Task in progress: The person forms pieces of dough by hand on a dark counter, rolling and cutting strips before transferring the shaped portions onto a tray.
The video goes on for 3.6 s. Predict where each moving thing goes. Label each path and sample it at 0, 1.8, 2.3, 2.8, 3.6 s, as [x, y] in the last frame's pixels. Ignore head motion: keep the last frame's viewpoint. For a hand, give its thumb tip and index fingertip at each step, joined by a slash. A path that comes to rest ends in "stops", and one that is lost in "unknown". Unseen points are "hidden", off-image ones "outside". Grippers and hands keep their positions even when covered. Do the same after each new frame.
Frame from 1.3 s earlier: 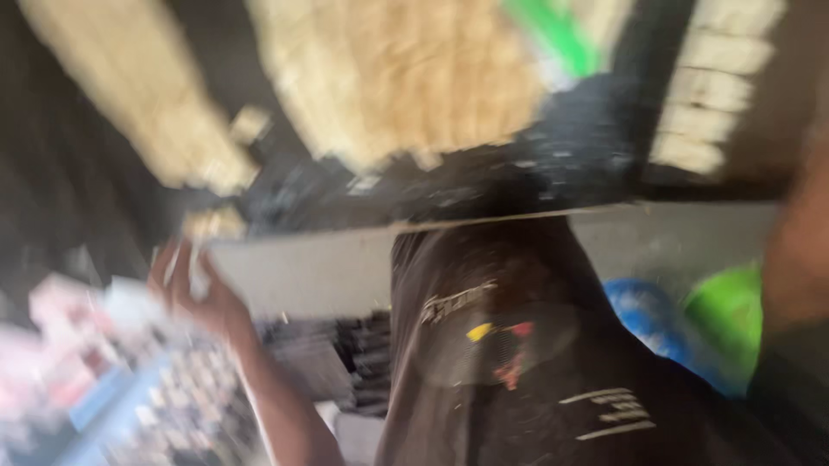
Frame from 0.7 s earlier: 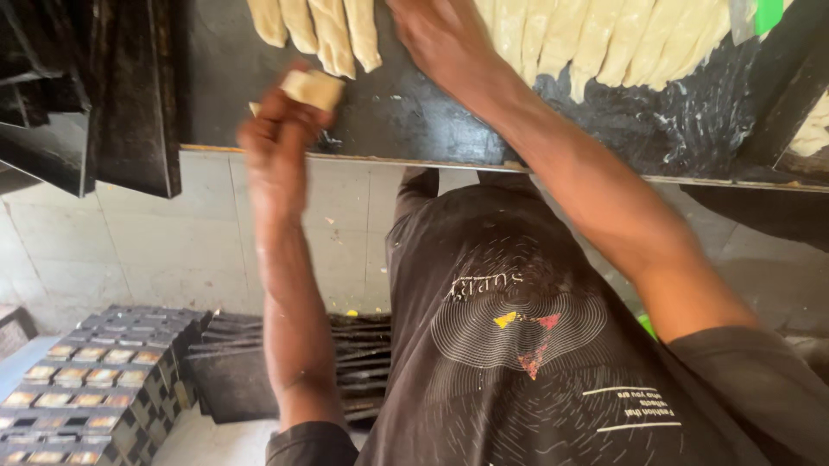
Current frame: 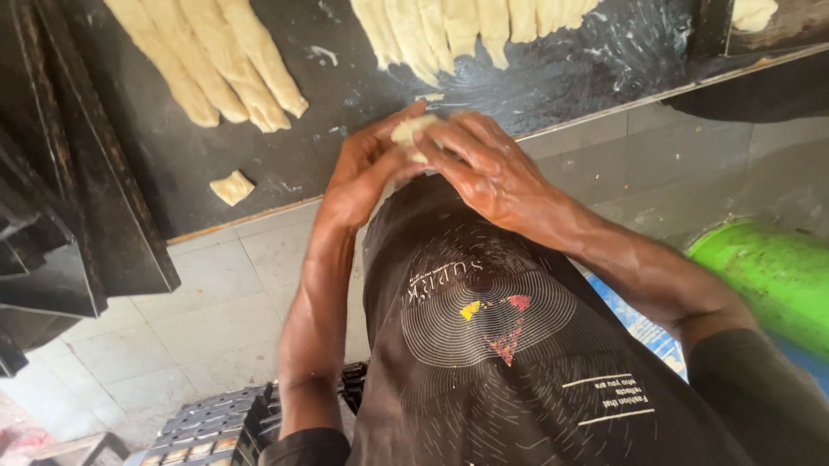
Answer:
small dough piece: [232, 189] [161, 176] [238, 169] [364, 170] [391, 170]
left hand: [415, 145]/[426, 106] [168, 174]/[134, 166] [240, 166]/[226, 146] [363, 179]/[366, 152] [391, 175]/[406, 148]
right hand: [432, 176]/[418, 147] outside unknown

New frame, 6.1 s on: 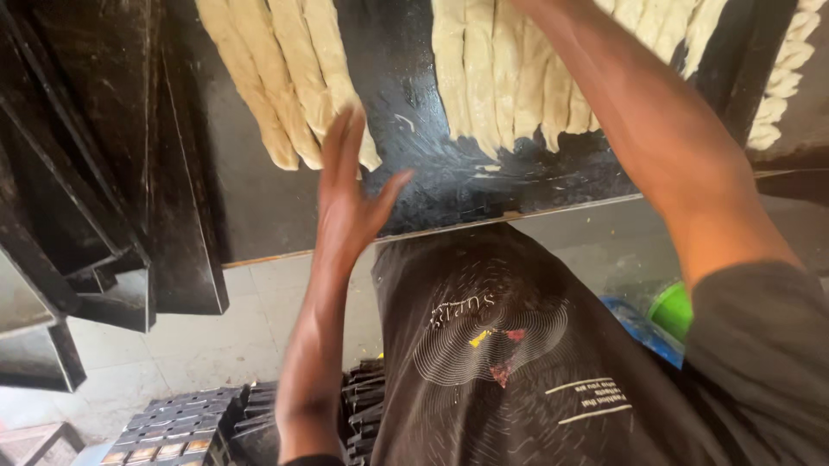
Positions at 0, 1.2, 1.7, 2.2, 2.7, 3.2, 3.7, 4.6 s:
green-handled dough scraper: hidden hidden hidden hidden hidden hidden [509, 99] [524, 127]
long dough strip: hidden [439, 180] [482, 167] [549, 155] [572, 156] [538, 181] [602, 151] [602, 151]
left hand: [408, 175]/[357, 116] [568, 195]/[580, 147] [479, 200]/[486, 167] [489, 199]/[489, 158] [427, 200]/[441, 171] [362, 218]/[364, 187] [445, 199]/[404, 147] [442, 206]/[441, 169]
right hand: [456, 41]/outside [624, 197]/[636, 161] [529, 249]/[557, 161] [507, 251]/[544, 160] [444, 275]/[460, 179] unknown

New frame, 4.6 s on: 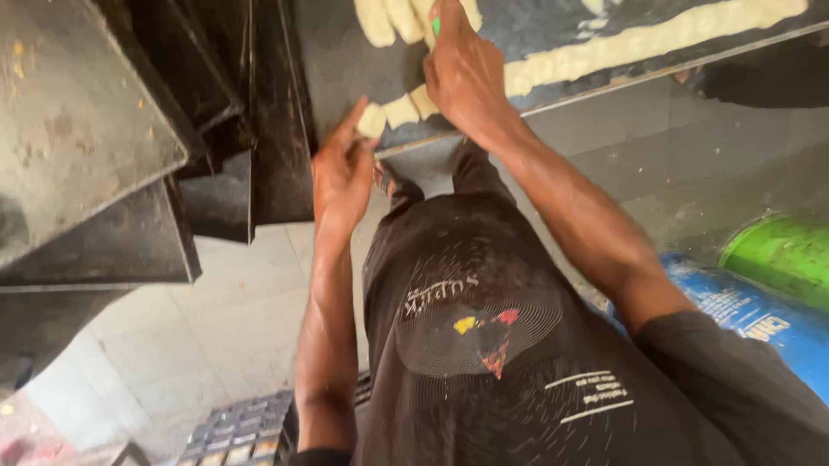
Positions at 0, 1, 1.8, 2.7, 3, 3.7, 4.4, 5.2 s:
green-handled dough scraper: [435, 27] [554, 11] [576, 6] [615, 3] hidden hidden hidden outside
small dough piece: hidden [382, 156] [401, 149] [360, 161] [378, 143] [440, 142] [463, 114] hidden
left hand: [369, 138]/[356, 96] [389, 160]/[382, 137] [410, 155]/[396, 129] [367, 168]/[352, 139] [385, 151]/[376, 123] [441, 145]/[447, 108] [458, 125]/[470, 93] [465, 56]/[478, 42]
right hand: [439, 47]/[444, 8] [544, 27]/outside [573, 21]/outside [605, 19]/outside unknown

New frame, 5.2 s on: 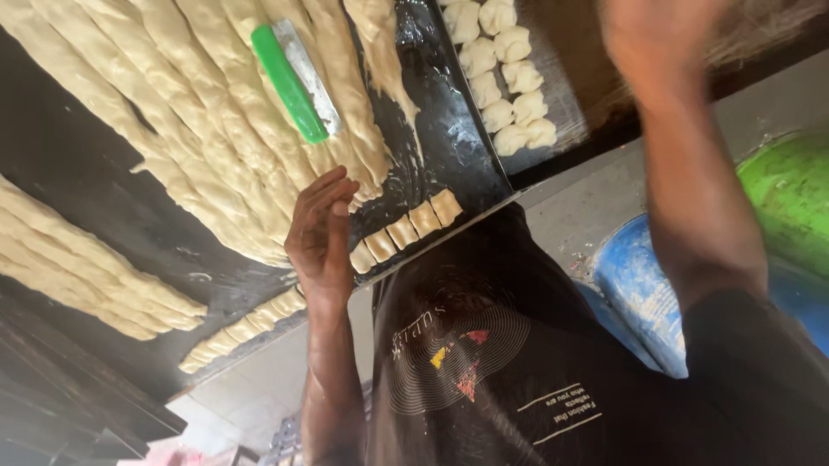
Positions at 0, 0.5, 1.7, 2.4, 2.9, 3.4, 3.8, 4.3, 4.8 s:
small dough piece: [403, 233] [413, 205] [427, 177] [418, 197] [465, 131] hidden hidden hidden hidden
small dough piece: hidden hidden hidden hidden hidden [382, 213] [348, 177] [356, 202] [376, 217]
left hand: [345, 202]/[352, 184] [427, 213]/[420, 187] [428, 189]/[415, 137] [421, 204]/[418, 174] [443, 174]/[469, 137] [405, 213]/[394, 194] [334, 185]/[340, 164] [354, 208]/[360, 184] [374, 216]/[371, 183]

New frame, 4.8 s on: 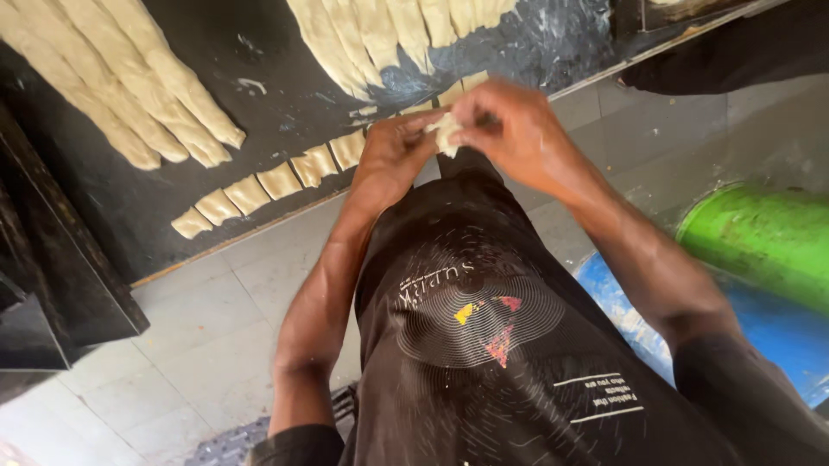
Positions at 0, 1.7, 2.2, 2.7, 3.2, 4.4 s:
small dough piece: [447, 133] [518, 52] hidden hidden hidden hidden
small dough piece: [475, 82] hidden [428, 118] [422, 120] [428, 138] [503, 117]
left hand: [441, 136]/[443, 102] [482, 93]/[505, 62] [412, 156]/[428, 137] [407, 135]/[410, 119] [417, 138]/[417, 107] [468, 139]/[484, 114]
right hand: [459, 139]/[455, 114] [540, 57]/[534, 41] outside unknown

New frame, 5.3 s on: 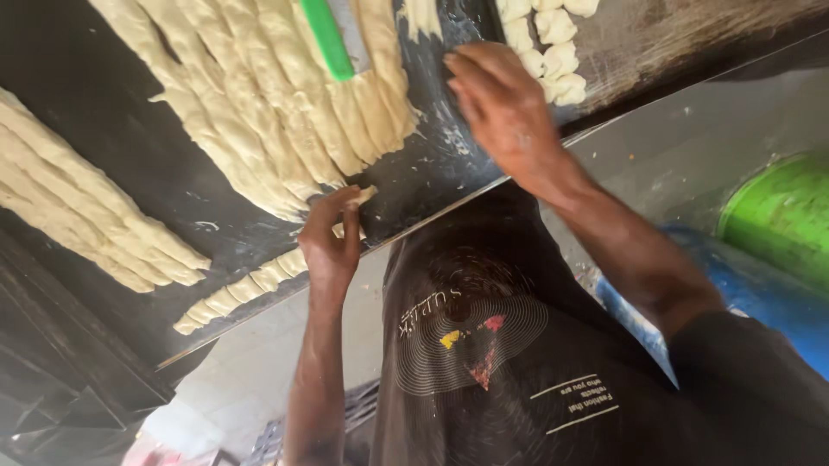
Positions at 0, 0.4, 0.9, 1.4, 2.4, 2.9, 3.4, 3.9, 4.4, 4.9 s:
small dough piece: [361, 197] [379, 215] [396, 195] [370, 219] [496, 158] hidden hidden hidden hidden hidden
small dough piece: hidden hidden hidden [384, 180] [348, 215] [333, 228] [387, 226] [407, 218] [401, 232] [419, 210]
left hand: [353, 207]/[354, 197] [374, 218]/[374, 198] [391, 194]/[386, 159] [375, 220]/[378, 187] [402, 202]/[410, 170] [338, 240]/[343, 226] [386, 228]/[382, 203] [406, 226]/[399, 185] [394, 244]/[398, 221] [414, 216]/[422, 191]
right hand: [462, 76]/[456, 57] [430, 28]/[415, 10] [416, 196]/[402, 168] [387, 236]/[365, 228] [524, 151]/[506, 144] [592, 50]/[591, 42] [427, 113]/[412, 97] [420, 227]/[420, 201] [404, 246]/[402, 234] [431, 246]/[423, 228]

